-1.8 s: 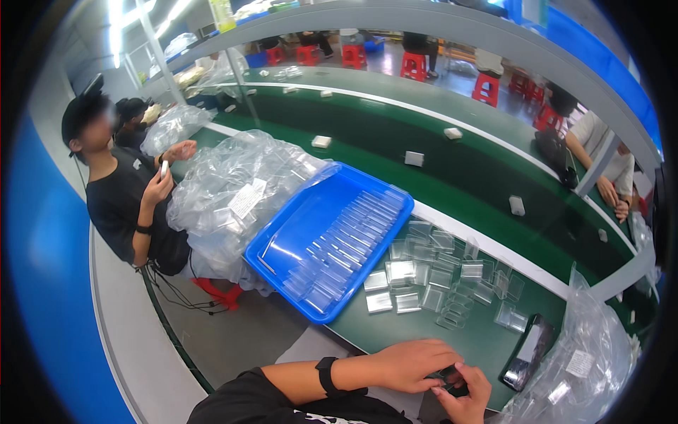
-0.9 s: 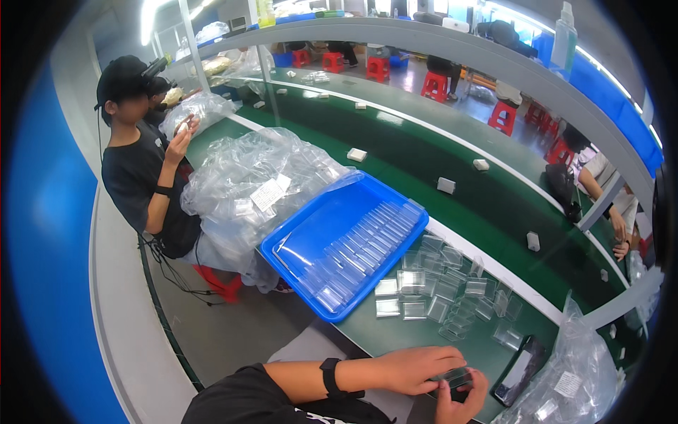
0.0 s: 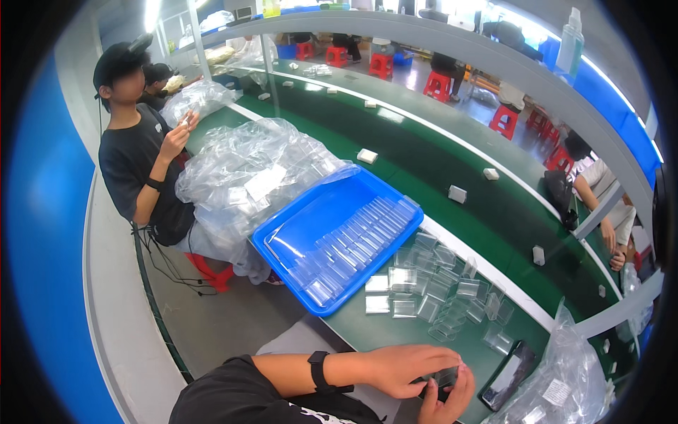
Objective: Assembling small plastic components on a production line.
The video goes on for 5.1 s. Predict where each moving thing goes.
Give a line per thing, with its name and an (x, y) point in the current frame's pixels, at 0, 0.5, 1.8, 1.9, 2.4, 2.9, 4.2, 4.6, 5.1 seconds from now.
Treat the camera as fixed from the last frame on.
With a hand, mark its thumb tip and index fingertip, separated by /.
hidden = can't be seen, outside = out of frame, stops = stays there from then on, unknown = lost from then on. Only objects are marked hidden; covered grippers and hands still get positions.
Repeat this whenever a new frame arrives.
clear plastic sleeve: (443, 378) (429, 383) (419, 385) (421, 387) (426, 387) (428, 385) (435, 392) (435, 388) (439, 396)
left hand: (424, 383)/(459, 361) (421, 390)/(457, 366) (415, 383)/(445, 368) (416, 384)/(447, 372) (417, 381)/(446, 369) (422, 376)/(446, 366) (430, 398)/(431, 384) (432, 393)/(431, 381) (435, 388)/(444, 374)
right hand: (432, 380)/(460, 365) (423, 389)/(442, 373) (409, 386)/(434, 369) (412, 388)/(436, 374) (411, 386)/(434, 371) (414, 383)/(437, 370) (424, 389)/(439, 382) (426, 385)/(442, 378) (431, 387)/(446, 384)

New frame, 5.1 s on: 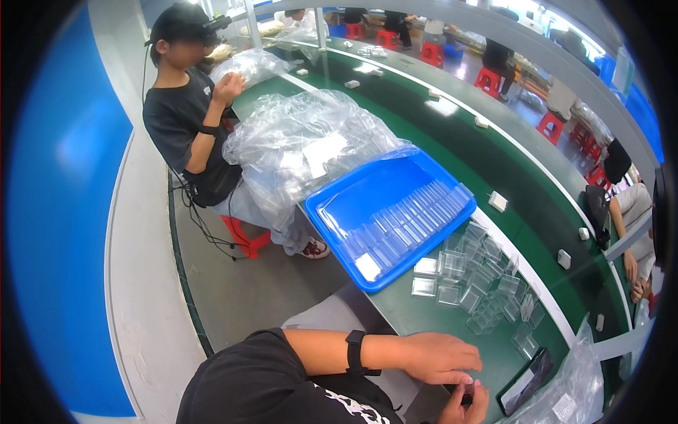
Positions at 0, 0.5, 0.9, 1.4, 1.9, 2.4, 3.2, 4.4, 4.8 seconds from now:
clear plastic sleeve: (465, 391) (461, 385) (465, 392) (445, 367) (439, 378) hidden hidden hidden hidden
white charger plug: (434, 93) (434, 93) (434, 93) (434, 93) (434, 93) (434, 93) (434, 93) (434, 93) (486, 125)
left hand: (465, 382)/(474, 369) (458, 384)/(466, 369) (453, 390)/(464, 375) (441, 369)/(453, 359) (425, 386)/(452, 369) (347, 232)/(341, 208) (295, 156)/(285, 163) (275, 156)/(272, 168) (275, 158)/(272, 171)
right hand: (458, 382)/(473, 380) (455, 383)/(470, 379) (449, 389)/(468, 383) (442, 377)/(464, 364) (434, 374)/(455, 363) (472, 376)/(492, 368) (491, 378)/(511, 364) (458, 199)/(449, 178) (493, 132)/(490, 123)

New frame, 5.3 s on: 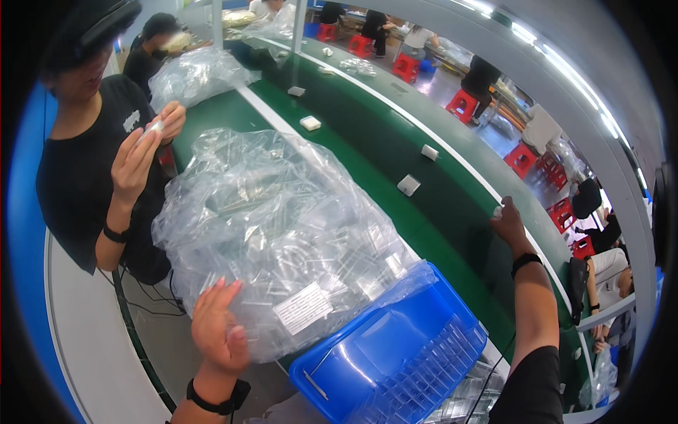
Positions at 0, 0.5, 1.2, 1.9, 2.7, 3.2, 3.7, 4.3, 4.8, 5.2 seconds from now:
white charger plug: (498, 213) (483, 368) outside outside outside outside outside outside outside outside
left hand: (242, 326)/(236, 301) (255, 314)/(246, 308) outside outside outside outside outside outside outside outside
right hand: (497, 217)/(502, 202) (475, 381)/(497, 352) outside outside outside outside outside outside outside outside

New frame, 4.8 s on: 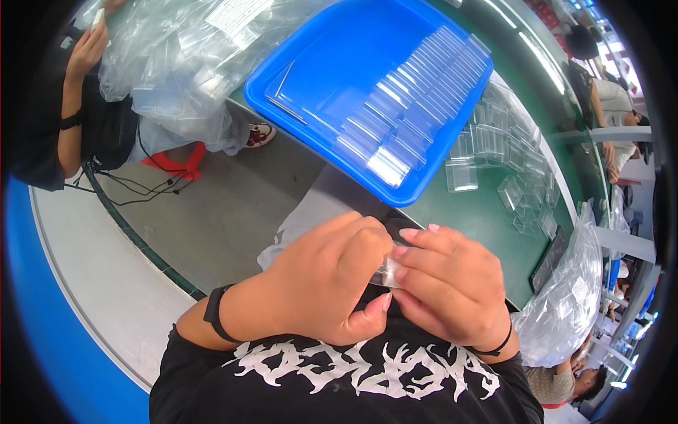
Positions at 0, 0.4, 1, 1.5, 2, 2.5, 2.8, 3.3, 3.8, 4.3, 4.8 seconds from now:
clear plastic sleeve: (382, 273) (391, 262) (384, 266) (385, 273) (368, 276) (386, 278) (383, 276) (392, 275) (401, 267) (400, 274) (429, 276)
white charger plug: (396, 272) (419, 264) (423, 269) (422, 276) (412, 286) (423, 277) (426, 276) (415, 274) (422, 266) (411, 273) (436, 277)
left hand: (378, 295)/(387, 254) (387, 291)/(389, 261) (386, 297)/(366, 267) (385, 310)/(376, 270) (367, 331)/(384, 234) (381, 309)/(405, 257) (381, 307)/(399, 252) (389, 310)/(410, 244) (396, 293)/(417, 242) (398, 302)/(417, 247) (398, 293)/(425, 278)
right hand: (404, 286)/(403, 272) (418, 285)/(422, 253) (419, 288)/(412, 245) (419, 291)/(412, 251) (406, 298)/(412, 277) (417, 291)/(429, 250) (433, 303)/(444, 245) (420, 306)/(432, 244) (428, 282)/(434, 234) (424, 294)/(432, 238) (440, 295)/(439, 263)

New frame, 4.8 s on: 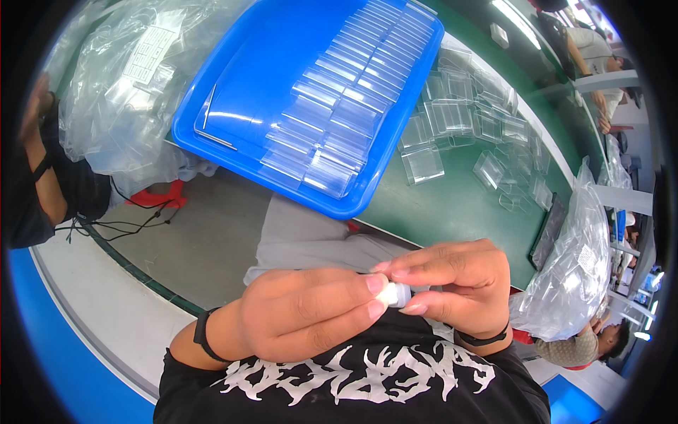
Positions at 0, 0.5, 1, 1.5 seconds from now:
clear plastic sleeve: (386, 294) (380, 304) (368, 290) (368, 292)
white charger plug: (394, 294) (387, 304) (379, 289) (380, 292)
left hand: (355, 313)/(375, 301) (345, 318)/(366, 316) (370, 311)/(379, 282) (375, 315)/(377, 267)
right hand: (403, 310)/(395, 279) (396, 317)/(388, 295) (396, 306)/(389, 258) (401, 314)/(400, 292)

